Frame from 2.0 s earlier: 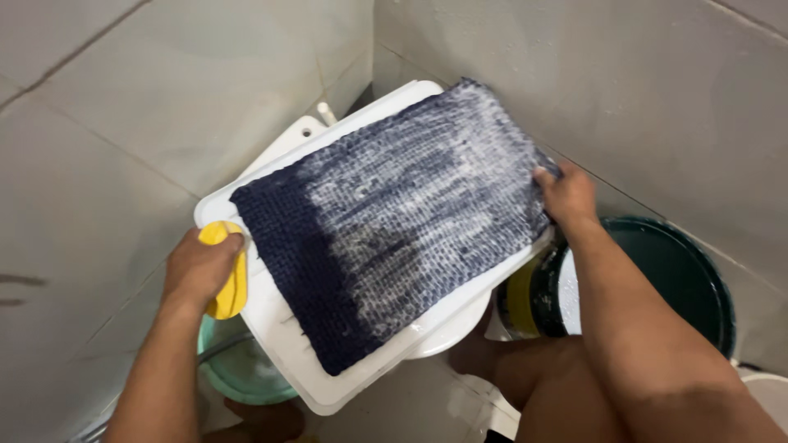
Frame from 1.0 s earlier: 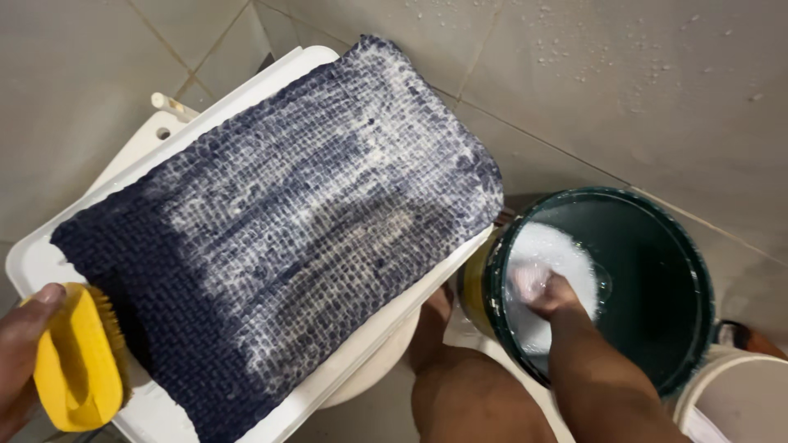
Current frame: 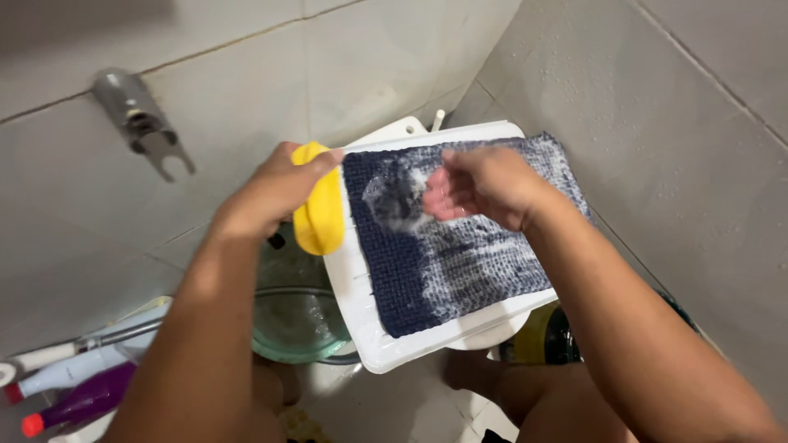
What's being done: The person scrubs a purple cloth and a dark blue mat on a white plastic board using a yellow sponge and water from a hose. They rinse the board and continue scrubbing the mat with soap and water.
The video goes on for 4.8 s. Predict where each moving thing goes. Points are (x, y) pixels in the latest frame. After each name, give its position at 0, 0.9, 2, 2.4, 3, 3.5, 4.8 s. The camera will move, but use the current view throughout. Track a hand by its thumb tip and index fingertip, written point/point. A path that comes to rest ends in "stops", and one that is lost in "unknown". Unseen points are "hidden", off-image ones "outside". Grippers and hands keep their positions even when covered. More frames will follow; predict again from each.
yellow scrub brush: (316, 201) (427, 149) (402, 185) (396, 185) (335, 193) (353, 159) (372, 156)
left hand: (339, 156)/(315, 166) (442, 165)/(430, 143) (408, 202)/(396, 177) (402, 205)/(385, 178) (362, 207)/(343, 183) (374, 170)/(362, 146) (381, 167)/(359, 138)
right hand: (450, 145)/(437, 177) (455, 222)/(479, 182) (451, 210)/(472, 176) stops

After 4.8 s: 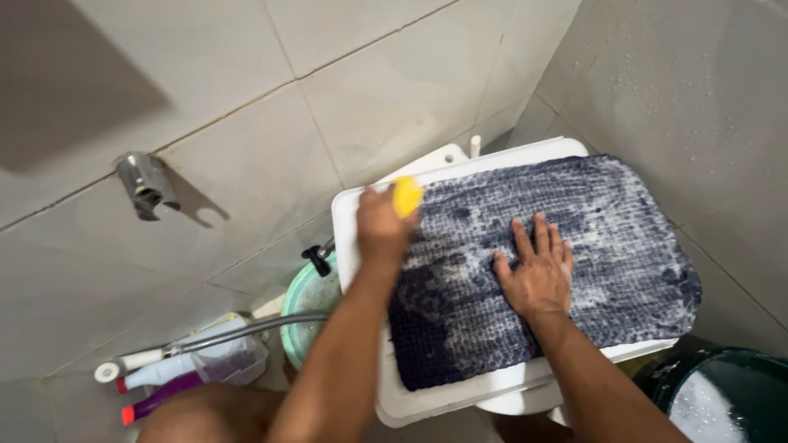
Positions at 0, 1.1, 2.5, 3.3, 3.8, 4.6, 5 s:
yellow scrub brush: (403, 198) (355, 218) (377, 216) (394, 255) (402, 237) (455, 256) (412, 267)
left hand: (412, 209)/(388, 180) (373, 228)/(356, 196) (402, 242)/(381, 216) (407, 270)/(388, 244) (417, 253)/(398, 231) (442, 281)/(442, 247) (415, 290)/(411, 254)

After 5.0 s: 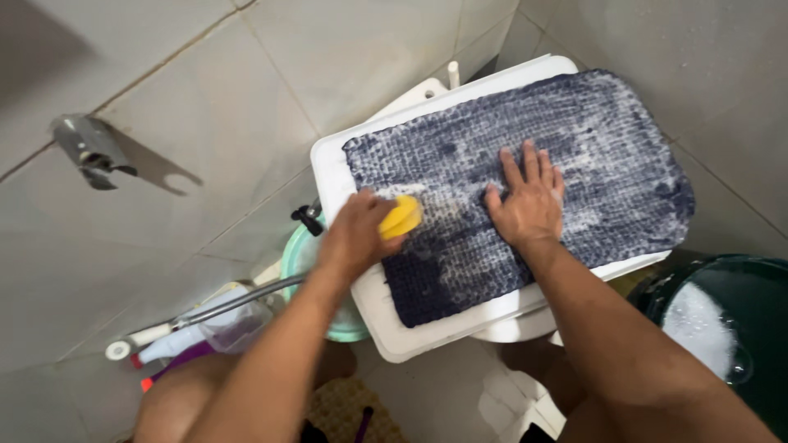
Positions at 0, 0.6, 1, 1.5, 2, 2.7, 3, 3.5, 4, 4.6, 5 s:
yellow scrub brush: (396, 219) (440, 229) (439, 238) (444, 265) (424, 278) (453, 282) (409, 312) (410, 325) (447, 315) (462, 318) (436, 293)
left hand: (401, 242)/(394, 206) (433, 254)/(428, 215) (434, 264)/(428, 227) (439, 291)/(440, 253) (421, 306)/(418, 266) (452, 314)/(446, 272) (416, 337)/(410, 294) (418, 351)/(415, 307) (439, 348)/(444, 307) (448, 348)/(457, 315) (441, 320)/(427, 277)

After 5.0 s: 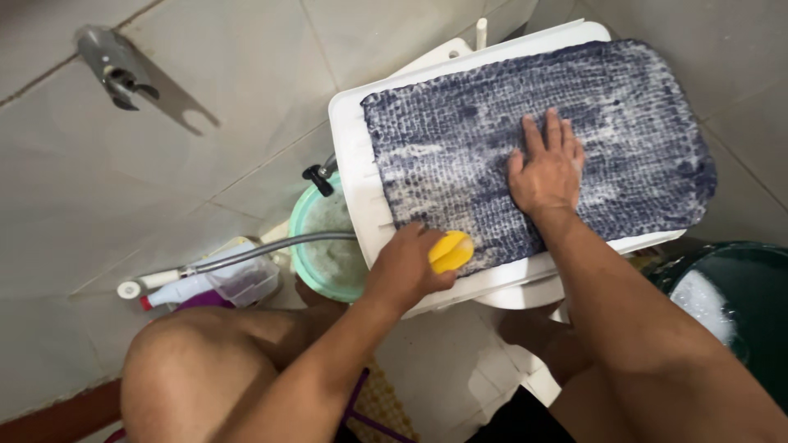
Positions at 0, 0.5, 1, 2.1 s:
yellow scrub brush: (448, 252) (477, 256) (474, 264) (444, 269)
left hand: (450, 279)/(440, 236) (468, 288)/(467, 248) (460, 296)/(466, 259) (445, 300)/(451, 260)

